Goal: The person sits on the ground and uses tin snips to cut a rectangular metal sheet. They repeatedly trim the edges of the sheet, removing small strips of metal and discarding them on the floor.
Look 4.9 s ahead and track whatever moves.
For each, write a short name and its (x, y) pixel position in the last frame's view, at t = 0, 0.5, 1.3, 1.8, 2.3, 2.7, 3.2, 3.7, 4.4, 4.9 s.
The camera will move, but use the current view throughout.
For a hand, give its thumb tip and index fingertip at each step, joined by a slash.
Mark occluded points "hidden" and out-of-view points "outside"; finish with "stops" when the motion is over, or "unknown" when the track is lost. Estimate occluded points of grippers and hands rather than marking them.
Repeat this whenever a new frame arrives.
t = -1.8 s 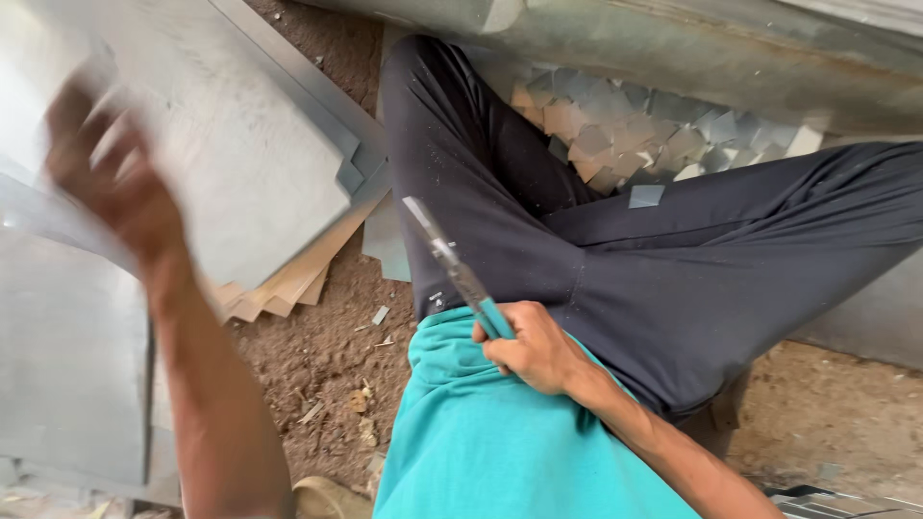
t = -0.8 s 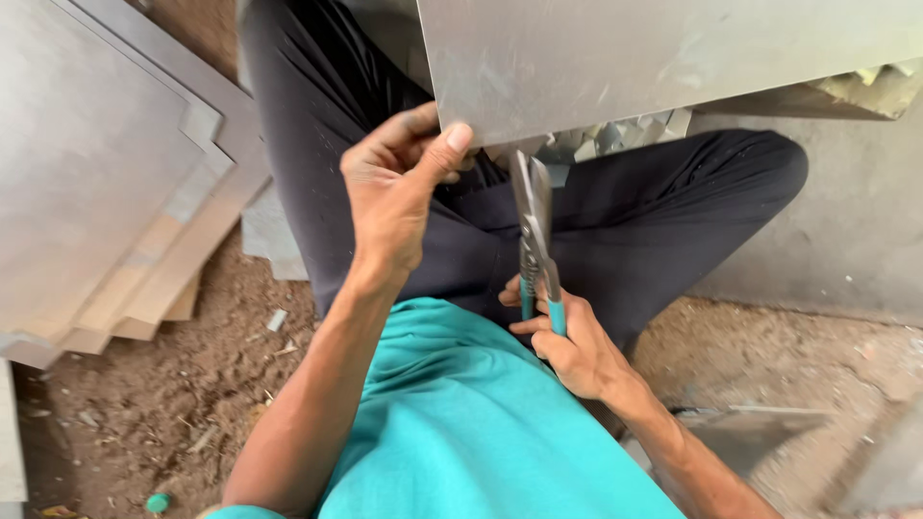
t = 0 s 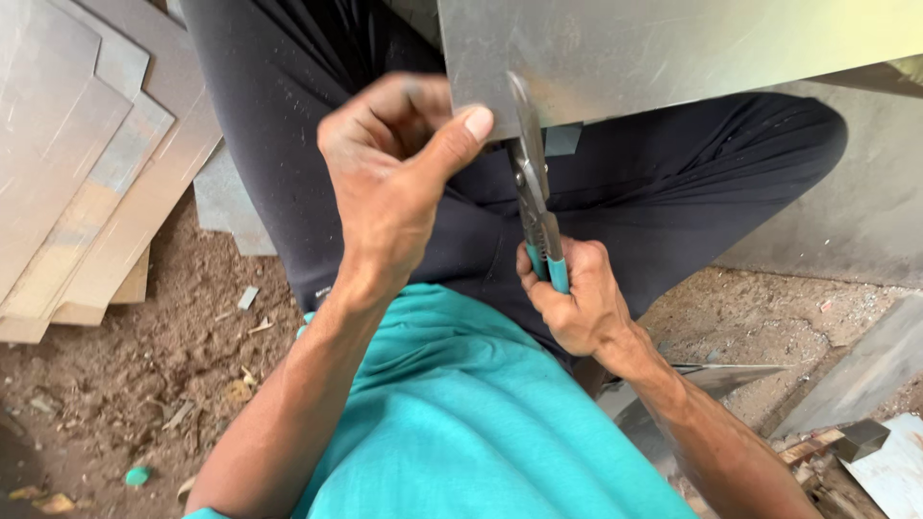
tin snips with teal handles: (535, 202) (632, 267) (624, 252) (618, 263) (574, 253) (502, 228) (499, 211) (593, 278) (613, 254) (618, 272)
rectangular metal sheet: (656, 52) (444, 24) (440, 36) (411, 15) (511, 56) (636, 75) (637, 78) (491, 56) (429, 52) (406, 44)
left hand: (487, 81)/(476, 80) (602, 138)/(585, 134) (658, 184)/(650, 164) (689, 163)/(650, 113) (368, 83)/(360, 67) (449, 129)/(444, 105) (451, 117)/(448, 112) (557, 112)/(524, 157) (651, 190)/(644, 173) (700, 179)/(676, 161)
right hand: (536, 280)/(522, 270) (601, 349)/(582, 288) (596, 334)/(581, 294) (616, 328)/(612, 316) (558, 326)/(548, 316) (504, 340)/(471, 271) (493, 307)/(477, 294) (578, 359)/(554, 313) (574, 331)/(563, 298) (594, 338)/(589, 328)

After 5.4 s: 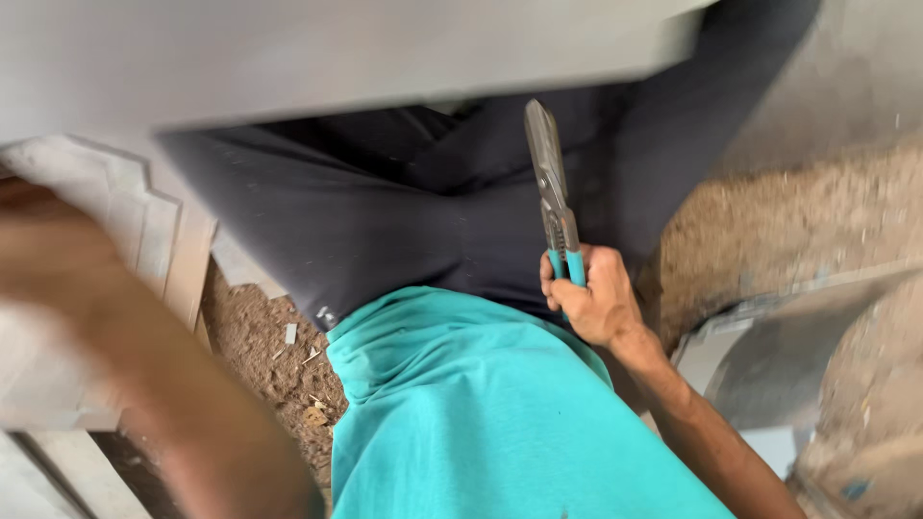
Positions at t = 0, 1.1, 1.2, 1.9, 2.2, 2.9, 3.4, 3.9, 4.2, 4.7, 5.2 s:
tin snips with teal handles: (554, 202) (419, 169) (421, 170) (596, 207) (568, 188) (592, 196) (517, 197) (464, 163) (469, 159) (542, 212) (595, 181)
rectangular metal sheet: (332, 52) outside outside (383, 28) (387, 17) (325, 25) (422, 18) outside outside (424, 8) (437, 29)
left hand: (56, 97)/(55, 88) (207, 57)/(221, 68) outside/(211, 48) (547, 102)/(545, 93) (542, 107)/(537, 95) (578, 87)/(547, 67) (233, 135)/(229, 104) (346, 118)/(351, 99) (336, 92)/(338, 78) (373, 16)/(405, 114) (593, 95)/(583, 79)
right hand: (553, 283)/(544, 284) (449, 256)/(440, 255) (453, 252)/(445, 252) (565, 301)/(538, 241) (547, 294)/(525, 233) (588, 275)/(584, 267) (539, 283)/(520, 274) (490, 281)/(452, 221) (492, 259)/(480, 252) (567, 289)/(528, 249) (563, 282)/(547, 222)

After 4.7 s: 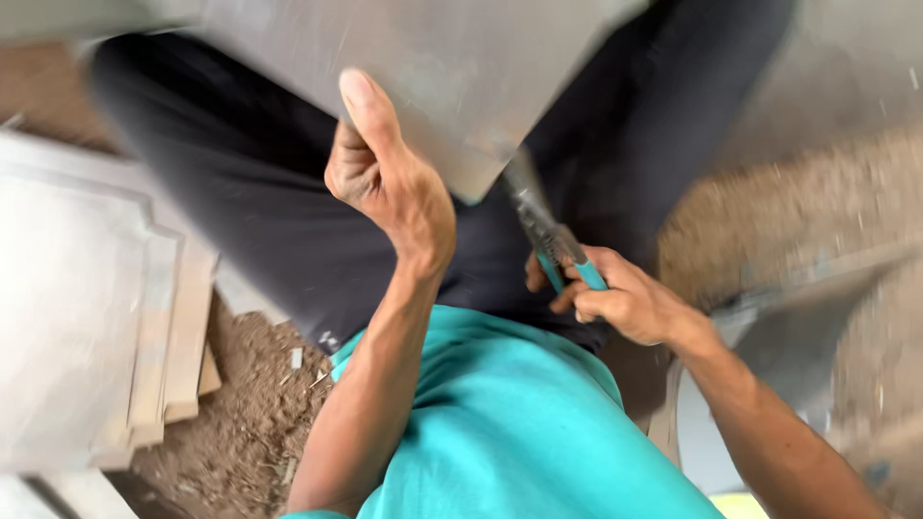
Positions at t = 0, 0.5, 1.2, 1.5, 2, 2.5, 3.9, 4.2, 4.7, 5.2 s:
tin snips with teal handles: (542, 228) (591, 195) (578, 216) (534, 184) (313, 320) (480, 213) (440, 166) (592, 207) (565, 183) (564, 192)
rectangular metal sheet: (425, 65) (366, 81) (317, 60) (283, 102) (77, 331) stops
rectangular metal sheet: hidden hidden hidden hidden outside outside outside (335, 78) (293, 106) (261, 104)
left hand: (374, 64)/(407, 148) (584, 117)/(573, 101) (580, 94)/(546, 86) (148, 138)/(173, 141) outside outside outside/(227, 45) (478, 107)/(472, 101) (529, 118)/(520, 100) (525, 86)/(482, 72)
right hand: (571, 301)/(531, 264) (567, 295)/(547, 237) (589, 295)/(582, 286) (540, 286)/(516, 271) (385, 363)/(385, 360) (496, 288)/(482, 288) (493, 248)/(481, 241) (583, 299)/(551, 241) (563, 286)/(537, 237) (592, 261)/(590, 252)

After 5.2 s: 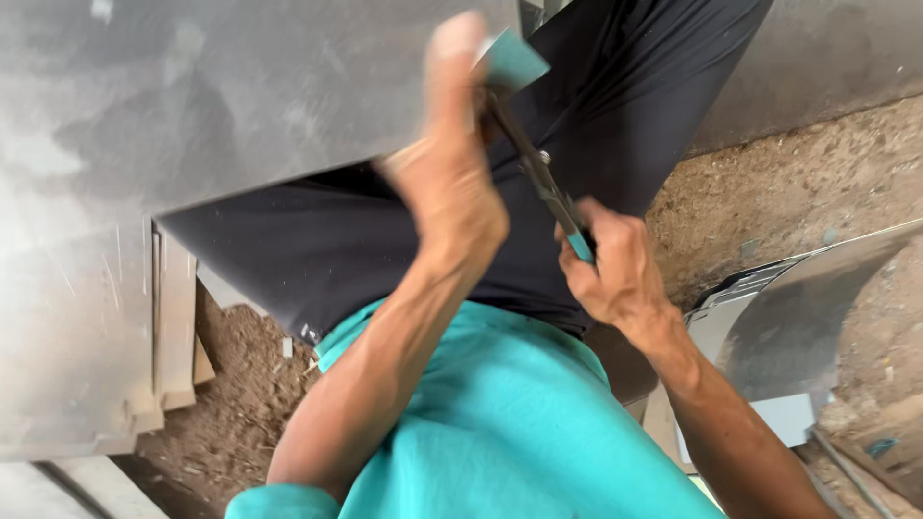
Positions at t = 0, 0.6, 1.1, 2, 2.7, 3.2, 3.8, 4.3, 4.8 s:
tin snips with teal handles: (542, 176) (489, 197) (392, 192) (575, 217) (559, 184) (574, 196) (505, 203) (361, 197) (363, 182)
rectangular metal sheet: (216, 94) (378, 15) outside (326, 64) (288, 81) (252, 68) (274, 44) outside outside
left hand: (477, 68)/(436, 52) (200, 177)/(194, 161) (259, 169)/(255, 149) (422, 100)/(415, 155) (541, 107)/(536, 92) (551, 58)/(530, 49) (74, 153)/(88, 152) (198, 169)/(200, 149) (200, 160)/(204, 157)
right hand: (571, 248)/(570, 238) (513, 276)/(496, 262) (431, 304)/(392, 243) (566, 312)/(537, 254) (540, 280)/(523, 247) (576, 276)/(573, 266) (517, 276)/(510, 272) (402, 307)/(364, 252) (398, 276)/(395, 271)

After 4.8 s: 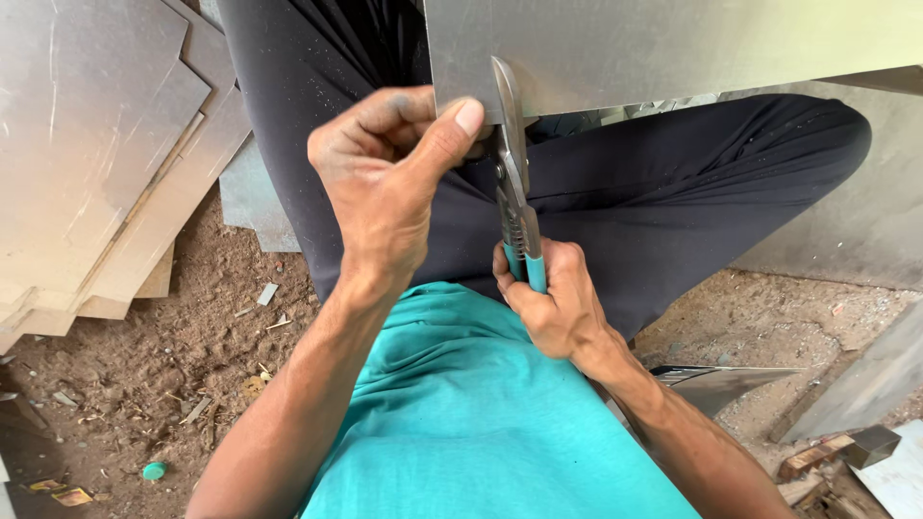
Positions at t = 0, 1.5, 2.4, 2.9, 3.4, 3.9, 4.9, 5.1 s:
tin snips with teal handles: (515, 187) (619, 244) (556, 240) (560, 206) (568, 241) (657, 265) (657, 268) (627, 219)
rectangular metal sheet: (656, 46) (514, 65) (680, 88) (700, 90) (663, 97) (536, 64) (497, 36) (466, 67)
left hand: (463, 113)/(458, 110) (689, 168)/(673, 143) (498, 146)/(502, 128) (507, 146)/(511, 128) (536, 35)/(520, 91) (734, 199)/(717, 187) (624, 156)/(611, 141) (278, 44)/(296, 64)
right hand: (513, 285)/(501, 278) (611, 313)/(608, 302) (558, 339)/(527, 285) (552, 314)/(529, 279) (586, 331)/(554, 293) (610, 345)/(599, 283) (617, 336)/(601, 319) (592, 318)/(566, 293)

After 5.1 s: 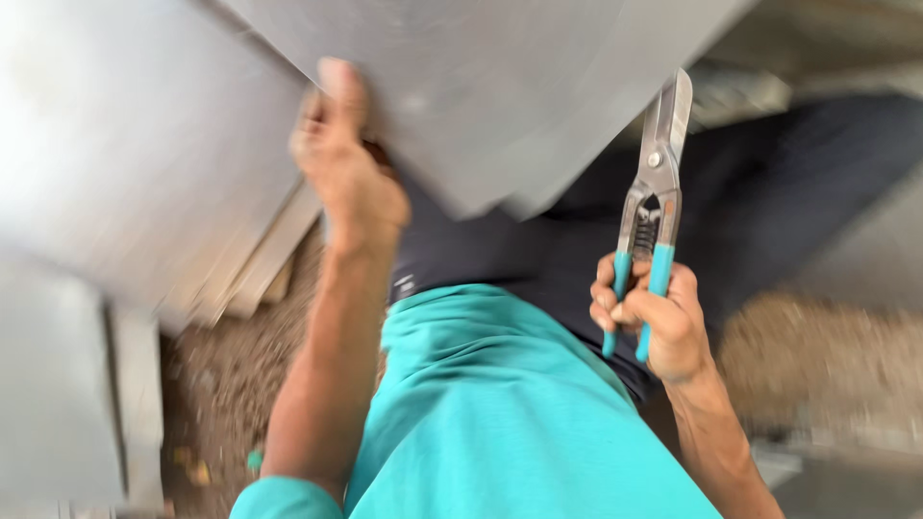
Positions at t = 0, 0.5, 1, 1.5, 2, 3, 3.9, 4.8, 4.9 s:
tin snips with teal handles: (652, 205) (424, 255) (582, 211) (602, 234) (590, 221) (707, 298) (690, 253) (606, 250) (593, 233)
rectangular metal sheet: (483, 84) (239, 172) stops
rectangular metal sheet: hidden outside outside (709, 6) (678, 48) (520, 93) (498, 86) (700, 78) (707, 76)
left hand: (338, 67)/(351, 82) outside outside (501, 108)/(500, 82) (503, 133)/(510, 126) (654, 159)/(632, 192) (694, 152)/(679, 140) (510, 147)/(518, 139) (513, 140)/(518, 129)
right hand: (626, 306)/(599, 283) (465, 320)/(461, 320) (578, 292)/(562, 282) (612, 326)/(580, 284) (605, 310)/(568, 257) (674, 376)/(656, 314) (687, 330)/(686, 322) (609, 340)/(578, 295) (596, 333)/(560, 278)

